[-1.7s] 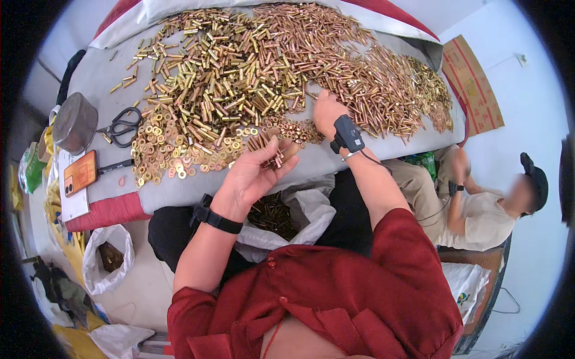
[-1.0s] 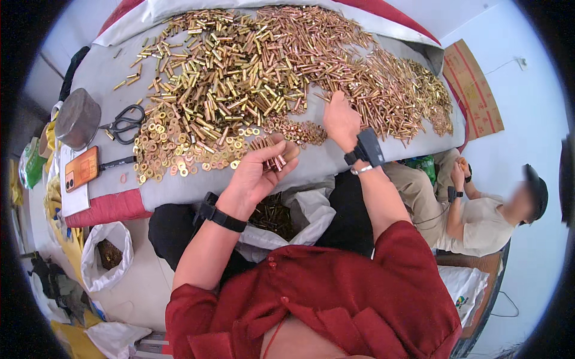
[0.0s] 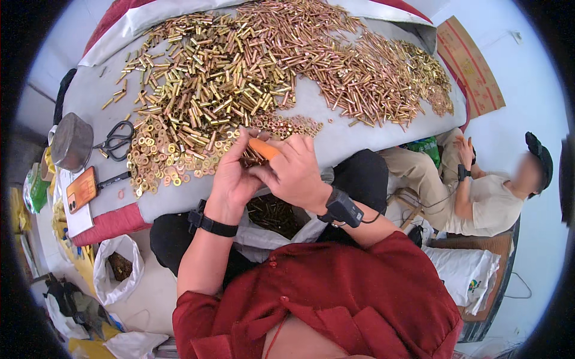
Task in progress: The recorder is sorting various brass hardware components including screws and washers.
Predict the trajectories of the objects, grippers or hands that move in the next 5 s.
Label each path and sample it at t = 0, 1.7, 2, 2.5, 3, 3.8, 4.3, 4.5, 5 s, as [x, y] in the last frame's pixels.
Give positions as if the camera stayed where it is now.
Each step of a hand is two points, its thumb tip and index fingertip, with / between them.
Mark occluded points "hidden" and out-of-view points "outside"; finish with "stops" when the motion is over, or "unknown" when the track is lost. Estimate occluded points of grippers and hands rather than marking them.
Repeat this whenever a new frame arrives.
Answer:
bunch of copper-colored bolts: [254, 156] [254, 162] [253, 160] [255, 162] [252, 165] [263, 169] [266, 166] [261, 168] [260, 185]
left hand: [245, 129]/[258, 132] [257, 141]/[261, 142] [257, 141]/[259, 139] [260, 142]/[263, 138] [254, 140]/[258, 142] [266, 143]/[276, 142] [269, 145]/[277, 142] [267, 151]/[273, 147] [276, 189]/[278, 169]
right hand: [258, 168]/[261, 150] [323, 102]/[340, 107] [329, 102]/[337, 107] [284, 149]/[286, 143] [345, 114]/[346, 108] [286, 142]/[280, 130] [283, 159]/[280, 135] [274, 177]/[277, 130] [262, 209]/[251, 168]

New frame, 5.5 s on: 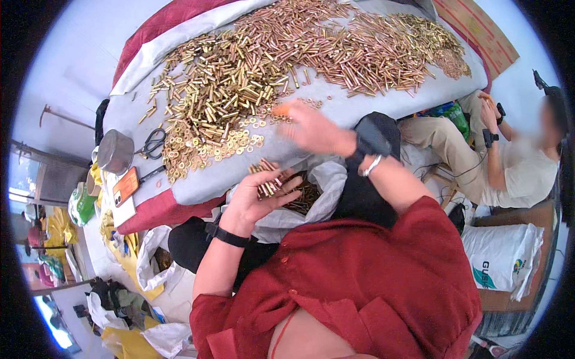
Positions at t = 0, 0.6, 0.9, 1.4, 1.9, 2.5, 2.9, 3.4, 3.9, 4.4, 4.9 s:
bunch of copper-colored bolts: [267, 179] [209, 173] [217, 171] [223, 176] [232, 172] [230, 169] [235, 166] [244, 161] [246, 165] [235, 164] [243, 163]
brass sleeve: hidden hidden hidden hidden hidden hidden [250, 130] [259, 137] [262, 153] [250, 153] [261, 154]
left hand: [276, 173]/[279, 165] [204, 157]/[210, 156] [209, 156]/[216, 156] [222, 166]/[225, 166] [238, 164]/[241, 162] [233, 159]/[236, 158] [244, 158]/[245, 155] [260, 157]/[257, 150] [259, 158]/[260, 153] [251, 157]/[248, 156] [260, 160]/[258, 159]
right hand: [283, 133]/[279, 110] [301, 98]/[304, 90] [280, 102]/[286, 90] [298, 99]/[313, 90] [285, 106]/[286, 97] [236, 130]/[232, 127] [253, 123]/[251, 118] [263, 132]/[258, 123] [267, 146]/[262, 145] [268, 143]/[271, 136] [268, 150]/[271, 145]

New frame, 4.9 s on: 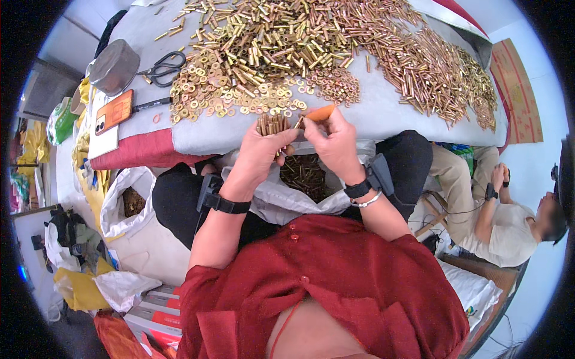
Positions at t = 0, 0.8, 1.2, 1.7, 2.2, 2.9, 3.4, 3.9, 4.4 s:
bunch of copper-colored bolts: [273, 127] [273, 124] [281, 124] [286, 127] [274, 123] [276, 127] [269, 131] [268, 131] [259, 135]
left hand: [296, 130]/[293, 128] [297, 127]/[287, 122] [304, 129]/[295, 125] [307, 136]/[295, 127] [298, 128]/[288, 120] [302, 135]/[293, 125] [295, 140]/[288, 132] [295, 138]/[287, 132] [288, 138]/[282, 134]
right hand: [307, 122]/[311, 118] [333, 98]/[339, 93] [315, 118]/[317, 112] [321, 126]/[312, 118] [315, 117]/[308, 109] [318, 123]/[308, 117] [310, 129]/[305, 117] [293, 122]/[305, 111] [297, 124]/[286, 115]

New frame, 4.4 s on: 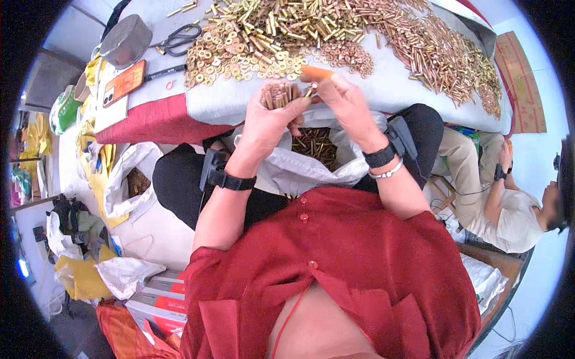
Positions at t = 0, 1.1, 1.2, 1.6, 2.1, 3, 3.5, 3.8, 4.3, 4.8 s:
bunch of copper-colored bolts: [279, 96] [299, 113] [299, 110] [295, 106] [305, 108] [289, 93] [288, 91] [296, 92] [290, 90] [293, 88]
brass sleeve: hidden hidden hidden [320, 76] [327, 95] [308, 89] [309, 85] [318, 90] [314, 85] [315, 86]
left hand: [308, 100]/[302, 97] [318, 113]/[316, 112] [315, 110]/[314, 109] [315, 103]/[310, 102] [324, 111]/[321, 108] [311, 94]/[307, 92] [310, 91]/[307, 90] [318, 95]/[314, 94] [315, 91]/[310, 89] [314, 90]/[306, 88]
right hand: [318, 85]/[305, 80] [271, 63]/[269, 50] [271, 62]/[267, 48] [326, 78]/[321, 71] [333, 95]/[329, 84] [324, 76]/[328, 72] [325, 74]/[328, 70] [325, 86]/[323, 82] [338, 76]/[340, 68] [331, 76]/[334, 76]

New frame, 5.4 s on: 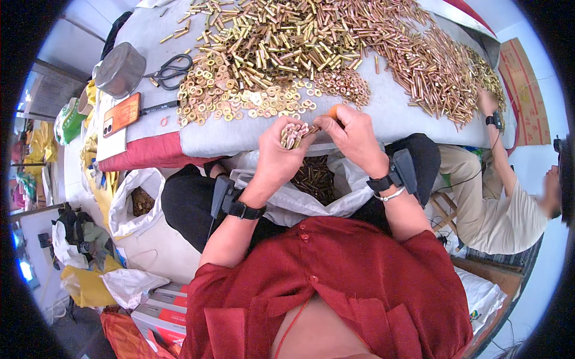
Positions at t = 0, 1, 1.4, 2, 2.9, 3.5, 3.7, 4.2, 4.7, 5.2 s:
bunch of copper-colored bolts: [294, 135] [304, 146] [287, 136] [302, 143] [292, 142] [254, 129] [263, 141] [271, 136] [276, 136] [285, 133]
brass sleeve: hidden hidden [306, 96] [324, 116] hidden hidden hidden hidden hidden [302, 129]
left hand: [313, 136]/[304, 130] [326, 153]/[316, 147] [304, 130]/[305, 130] [321, 143]/[318, 141] [303, 135]/[303, 134] [255, 112]/[261, 111] [261, 116]/[264, 116] [285, 124]/[286, 123] [289, 123]/[294, 124] [305, 132]/[304, 131]
right hand: [319, 122]/[322, 118] [294, 79]/[304, 76] [313, 96]/[309, 85] [325, 124]/[325, 104] [308, 124]/[302, 121] [267, 117]/[262, 110] [265, 113]/[264, 114] [317, 110]/[321, 106] [314, 112]/[320, 108] [314, 141]/[316, 130]

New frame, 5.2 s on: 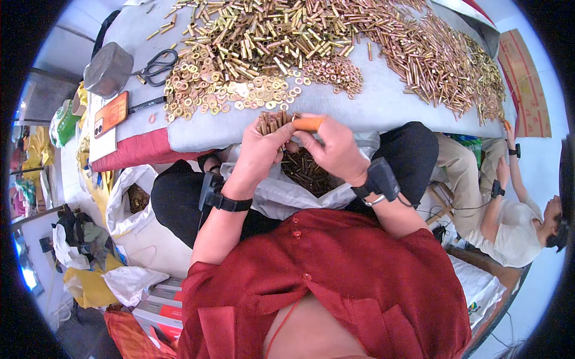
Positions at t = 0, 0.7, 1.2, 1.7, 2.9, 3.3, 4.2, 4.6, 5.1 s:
bunch of copper-colored bolts: [274, 125] [276, 121] [286, 128] [289, 128] [292, 126] [290, 118] [290, 119] [293, 121] [286, 118]
brass sleeve: [292, 120] [296, 116] [301, 122] [302, 123] hidden [306, 113] [302, 110] stops
left hand: [295, 123]/[295, 122] [297, 123]/[292, 119] [303, 130]/[297, 123] [305, 132]/[298, 124] [312, 130]/[304, 121] [310, 122]/[301, 115] [305, 117]/[295, 110] [307, 118]/[298, 110] [304, 117]/[293, 108]
right hand: [304, 132]/[306, 121] [315, 105]/[318, 102] [313, 120]/[307, 111] [315, 123]/[311, 115] [315, 119]/[323, 112] [314, 106]/[308, 101] stops

